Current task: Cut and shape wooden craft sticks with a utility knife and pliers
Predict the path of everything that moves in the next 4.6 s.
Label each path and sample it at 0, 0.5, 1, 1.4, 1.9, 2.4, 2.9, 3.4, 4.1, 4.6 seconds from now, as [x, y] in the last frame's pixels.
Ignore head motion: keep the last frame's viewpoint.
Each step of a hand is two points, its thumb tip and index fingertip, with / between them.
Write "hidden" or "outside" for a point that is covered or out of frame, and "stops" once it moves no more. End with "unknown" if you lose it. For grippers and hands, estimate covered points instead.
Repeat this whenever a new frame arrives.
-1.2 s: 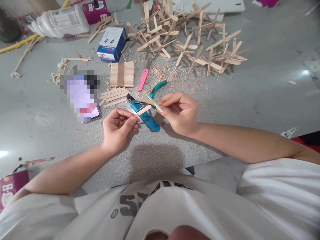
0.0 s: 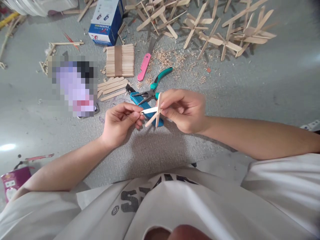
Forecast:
notched wooden craft stick: [146, 111] [145, 112] [145, 111] [142, 114] [148, 113] [153, 117] [145, 106] [136, 100] [141, 107] [145, 110]
wooden craft stick cross: [158, 113] [157, 110] [160, 111] [153, 125] [151, 127] [150, 129] [148, 128] [154, 105] [156, 110] [150, 116]
left hand: [144, 113]/[141, 111] [145, 112]/[140, 111] [143, 112]/[139, 110] [139, 114]/[137, 115] [144, 113]/[141, 113] [146, 118]/[147, 118] [140, 108]/[137, 109] [134, 105]/[130, 102] [139, 110]/[136, 109] [141, 113]/[138, 112]
right hand: [159, 111]/[161, 112] [160, 112]/[153, 107] [163, 111]/[160, 111] [153, 117]/[149, 123] [152, 121]/[153, 126] [154, 121]/[149, 125] [148, 132]/[148, 128] [155, 114]/[155, 109] [158, 125]/[157, 115] [154, 124]/[155, 116]

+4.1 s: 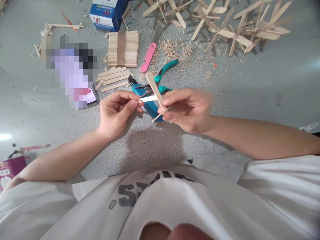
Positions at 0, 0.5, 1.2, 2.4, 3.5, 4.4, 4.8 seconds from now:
notched wooden craft stick: [144, 99] [148, 102] [147, 110] [148, 110] [148, 103] [138, 95] [142, 100]
wooden craft stick cross: [160, 101] [154, 108] [144, 115] [146, 113] [147, 109] [142, 106] [143, 108]
left hand: [142, 101]/[138, 101] [144, 104]/[140, 105] [144, 107]/[139, 112] [148, 109]/[143, 114] [150, 111]/[145, 103] [131, 93]/[133, 95] [135, 99]/[138, 100]
right hand: [160, 119]/[160, 108] [156, 118]/[158, 108] [146, 122]/[149, 119] [146, 114]/[149, 118] [145, 112]/[151, 113] [151, 113]/[150, 107] [149, 110]/[149, 107]

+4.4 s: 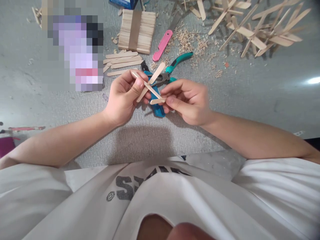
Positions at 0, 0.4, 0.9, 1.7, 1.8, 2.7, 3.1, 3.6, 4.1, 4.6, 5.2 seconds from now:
notched wooden craft stick: [151, 81] [156, 87] [160, 93] [160, 92] [160, 91] [159, 99] [160, 100] [162, 102] [159, 90] [160, 91] [171, 87]
wooden craft stick cross: [154, 93] [155, 95] [156, 98] [156, 97] [156, 96] [157, 102] [157, 104] [158, 106] [156, 97] [156, 96] [164, 91]
left hand: [146, 77]/[144, 82] [151, 83]/[149, 87] [159, 89]/[153, 91] [160, 87]/[154, 92] [158, 88]/[154, 91] [163, 93]/[155, 99] [166, 95]/[156, 101] [164, 99]/[157, 104] [157, 84]/[153, 92] [161, 85]/[155, 90] [165, 89]/[157, 110]
right hand: [164, 101]/[161, 96] [161, 98]/[160, 96] [160, 99]/[160, 100] [160, 97]/[161, 96] [163, 96]/[163, 88] [170, 89]/[172, 87] [169, 85]/[175, 85] [174, 88]/[182, 86] [167, 95]/[163, 86] [163, 99]/[157, 100] [170, 95]/[164, 93]

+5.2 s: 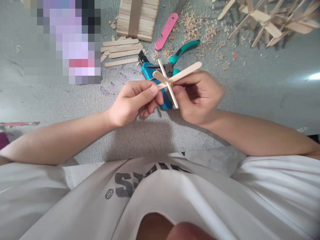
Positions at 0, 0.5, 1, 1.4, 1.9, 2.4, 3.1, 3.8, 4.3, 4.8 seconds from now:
notched wooden craft stick: [175, 78] [177, 82] [173, 79] [163, 77] [184, 40] outside hidden hidden hidden hidden
wooden craft stick cross: [167, 83] [169, 84] [167, 83] [162, 76] [185, 40] outside hidden hidden hidden hidden
teal-handled pliers: [173, 66] [173, 66] [173, 66] [173, 66] [173, 66] [173, 66] [173, 66] [173, 66] [180, 63] [273, 36]
left hand: [170, 80]/[159, 104] [172, 87]/[159, 108] [164, 86]/[158, 103] [155, 84]/[160, 100] [153, 72]/[152, 95] [152, 76]/[152, 95] [153, 73]/[150, 92] [192, 154]/[190, 146] unknown
right hand: [173, 88]/[167, 86] [171, 91]/[167, 85] [163, 99]/[163, 95] [166, 84]/[165, 87] [193, 47]/[186, 61] outside outside [170, 81]/[166, 55] [176, 66]/[167, 62] [244, 50]/[242, 56]

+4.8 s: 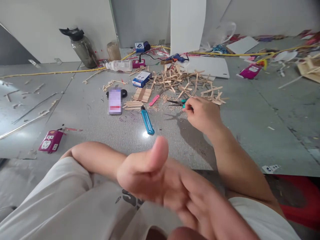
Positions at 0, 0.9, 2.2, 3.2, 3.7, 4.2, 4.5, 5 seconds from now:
teal-handled pliers: [183, 104] [199, 109] [198, 121] stops
blue utility knife: [147, 121] [147, 121] [147, 121] [147, 121] [147, 121] [147, 121] [147, 121] [155, 107]
right hand: [187, 109]/[185, 110] [202, 113]/[205, 112] [157, 184]/[149, 206] [163, 198]/[142, 172] unknown

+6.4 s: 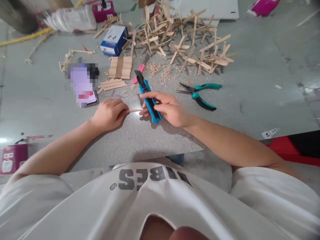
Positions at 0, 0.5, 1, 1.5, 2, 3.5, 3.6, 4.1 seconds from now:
blue utility knife: [149, 99] [150, 116] [154, 108] [158, 99] [160, 97] [152, 109] [151, 108] [150, 112]
plain wooden craft stick: [133, 111] [122, 110] [123, 113] [122, 105] [125, 102] [119, 100] stops
left hand: [129, 111]/[128, 112] [123, 112]/[126, 112] [128, 118]/[125, 119] [127, 111]/[125, 109] [131, 118]/[132, 108] [132, 124]/[140, 111] [132, 125]/[139, 113] [131, 125]/[139, 116]
right hand: [153, 108]/[141, 98] [152, 122]/[148, 116] unknown

